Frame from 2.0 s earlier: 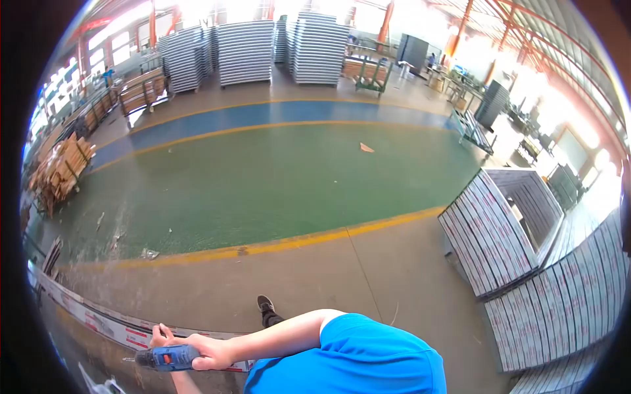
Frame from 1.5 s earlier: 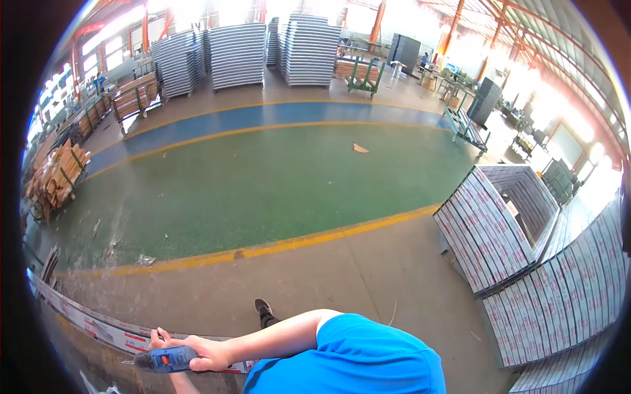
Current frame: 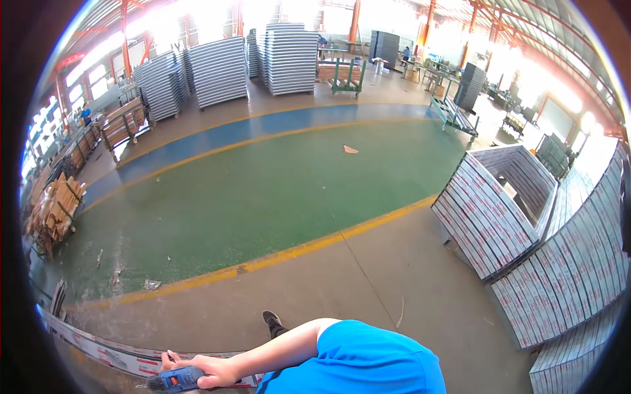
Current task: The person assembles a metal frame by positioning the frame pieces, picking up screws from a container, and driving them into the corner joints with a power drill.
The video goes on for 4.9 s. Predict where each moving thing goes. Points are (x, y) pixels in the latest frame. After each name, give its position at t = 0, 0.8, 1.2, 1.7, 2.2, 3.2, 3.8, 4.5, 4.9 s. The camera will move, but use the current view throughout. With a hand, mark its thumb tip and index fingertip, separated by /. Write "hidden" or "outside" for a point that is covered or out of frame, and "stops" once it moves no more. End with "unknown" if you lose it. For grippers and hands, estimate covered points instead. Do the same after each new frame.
blue cordless power drill: (179, 379) (182, 383) outside outside outside outside outside outside outside
left hand: (167, 351)/(173, 361) (169, 353)/(173, 361) (192, 368)/(195, 368) (189, 381)/(191, 385) outside outside outside outside outside
right hand: (200, 383)/(175, 373) (205, 389)/(175, 375) outside outside outside outside stops

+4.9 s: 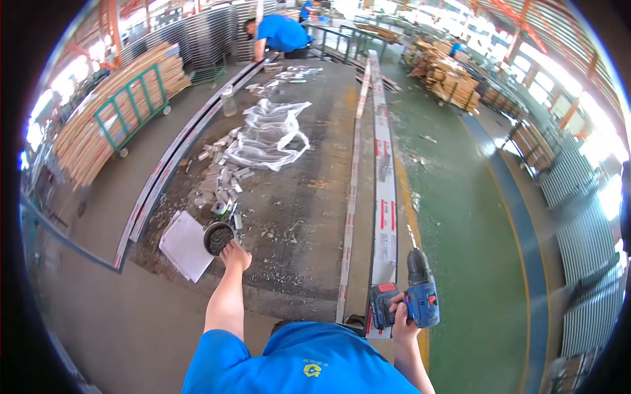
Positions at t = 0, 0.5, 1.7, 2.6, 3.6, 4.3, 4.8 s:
blue cordless power drill: (420, 299) (416, 297) (417, 298) (426, 383) (362, 380) stops
small metal screw: (409, 229) (404, 226) (405, 227) (439, 310) (384, 336) stops
left hand: (249, 254)/(229, 240) (251, 255)/(230, 239) (253, 254)/(230, 237) (354, 320)/(400, 308) (367, 325)/(395, 330) (369, 334)/(396, 331) (370, 333)/(391, 328)
right hand: (401, 303)/(398, 300) (398, 302)/(393, 300) (397, 303)/(396, 299) (409, 375)/(418, 368) (356, 380)/(370, 370) stops

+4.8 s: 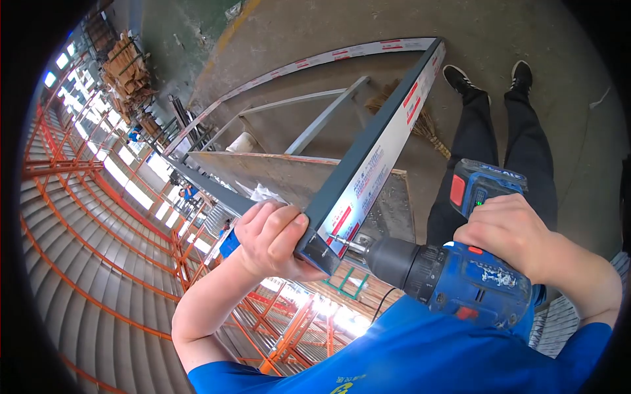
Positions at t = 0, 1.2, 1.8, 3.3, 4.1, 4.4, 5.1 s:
blue cordless power drill: (473, 282) (463, 299) (457, 308) (452, 312) (452, 306) (448, 302) (458, 294)
left hand: (335, 258)/(306, 219) (332, 261)/(305, 220) (331, 259)/(312, 224) (330, 262)/(309, 226) (327, 249)/(304, 215) (332, 251)/(304, 219) (332, 241)/(305, 216)
right hand: (468, 281)/(460, 243) (465, 273)/(458, 249) (460, 279)/(457, 260) (469, 269)/(464, 256) (457, 272)/(455, 254) (453, 268)/(447, 250) (461, 262)/(450, 239)

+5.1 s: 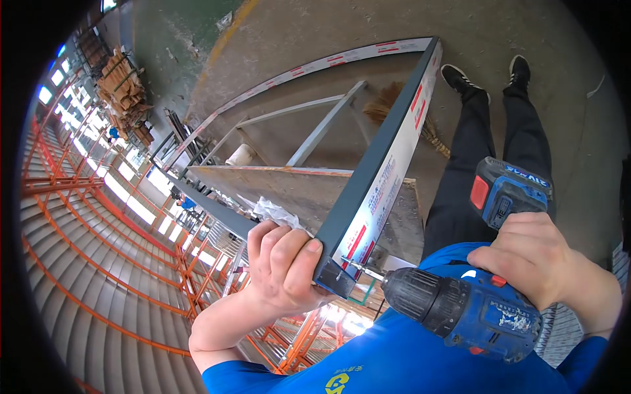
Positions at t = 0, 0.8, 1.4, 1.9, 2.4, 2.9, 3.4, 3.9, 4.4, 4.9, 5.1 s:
blue cordless power drill: (483, 311) (495, 301) (489, 300) (490, 301) (486, 306) (488, 305) (488, 304) (494, 296) (491, 293) (487, 292) (485, 292)
small metal screw: (348, 260) (342, 253) (345, 259) (346, 260) (343, 261) (342, 258) (339, 257) (339, 250) (337, 253) stops
left hand: (347, 263)/(319, 243) (346, 275)/(313, 236) (351, 277)/(318, 243) (352, 276)/(317, 244) (352, 274)/(315, 244) (349, 267)/(315, 241) (347, 264)/(311, 237) (349, 263)/(308, 232) (346, 259)/(305, 236) stops
right hand: (485, 278)/(474, 256) (491, 264)/(463, 229) (483, 274)/(454, 254) (479, 276)/(452, 259) (477, 280)/(450, 265) (476, 280)/(454, 257) (477, 274)/(454, 252) (479, 268)/(458, 238) (476, 266)/(454, 242) (473, 267)/(451, 243) (470, 267)/(447, 245)

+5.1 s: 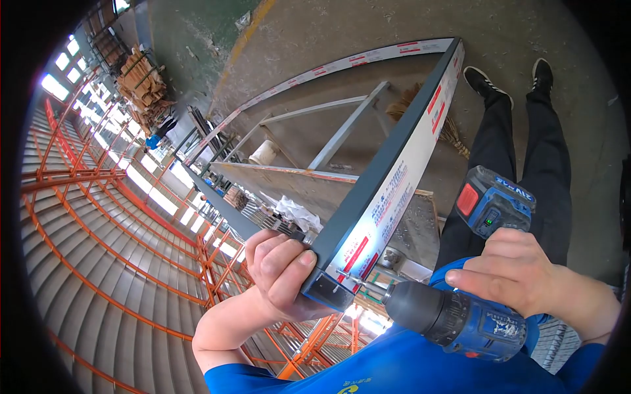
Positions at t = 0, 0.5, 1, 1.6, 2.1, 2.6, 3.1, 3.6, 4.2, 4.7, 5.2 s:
blue cordless power drill: (479, 323) (479, 322) (476, 325) (473, 324) (479, 331) (481, 361) (505, 340) (489, 342) (490, 342) (491, 337) (496, 314)
small metal screw: (343, 274) (343, 271) (342, 271) (341, 272) (341, 272) (338, 283) (338, 283) (338, 283) (338, 283) (338, 268) (341, 251)
left hand: (354, 277)/(313, 260) (355, 280)/(311, 258) (355, 278)/(310, 260) (354, 283)/(310, 259) (350, 283)/(312, 256) (348, 286)/(320, 262) (343, 281)/(311, 256) (342, 291)/(312, 264) (339, 283)/(304, 260) (344, 278)/(301, 245) (342, 278)/(300, 241)
right hand: (471, 295)/(448, 276) (471, 292)/(446, 275) (470, 294)/(446, 279) (470, 285)/(445, 278) (477, 291)/(444, 284) (495, 327)/(461, 309) (500, 315)/(492, 283) (482, 334)/(479, 286) (471, 333)/(465, 288) (466, 330)/(463, 281) (463, 318)/(455, 272)

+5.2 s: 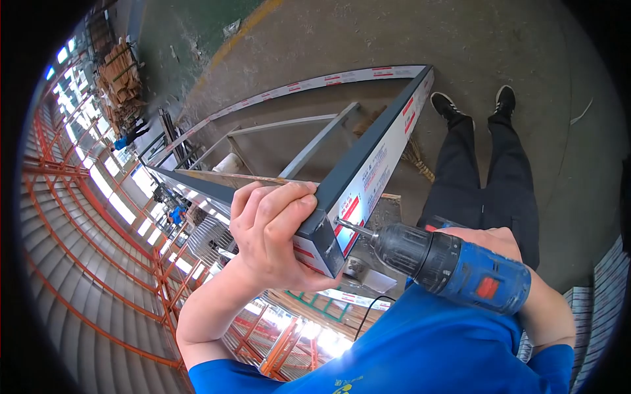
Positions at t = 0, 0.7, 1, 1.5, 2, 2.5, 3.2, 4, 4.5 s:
blue cordless power drill: (473, 272) (483, 256) (491, 248) (490, 247) (487, 250) (494, 260) (483, 250) (494, 251) (532, 309)
small metal screw: (339, 222) (335, 215) (337, 217) (339, 220) (339, 220) (339, 220) (327, 194) (322, 197) hidden
left hand: (336, 251)/(316, 200) (331, 249)/(308, 193) (333, 254)/(309, 196) (338, 255)/(312, 198) (327, 246)/(308, 188) (323, 236)/(302, 171) (321, 235)/(299, 169) (320, 242)/(298, 177) (288, 182)/(288, 173)
right hand: (444, 283)/(434, 238) (453, 283)/(443, 232) (465, 276)/(451, 223) (481, 276)/(458, 224) (455, 271)/(453, 205) (457, 273)/(459, 216) (453, 288)/(446, 226) (462, 297)/(458, 247) (488, 331)/(502, 305)

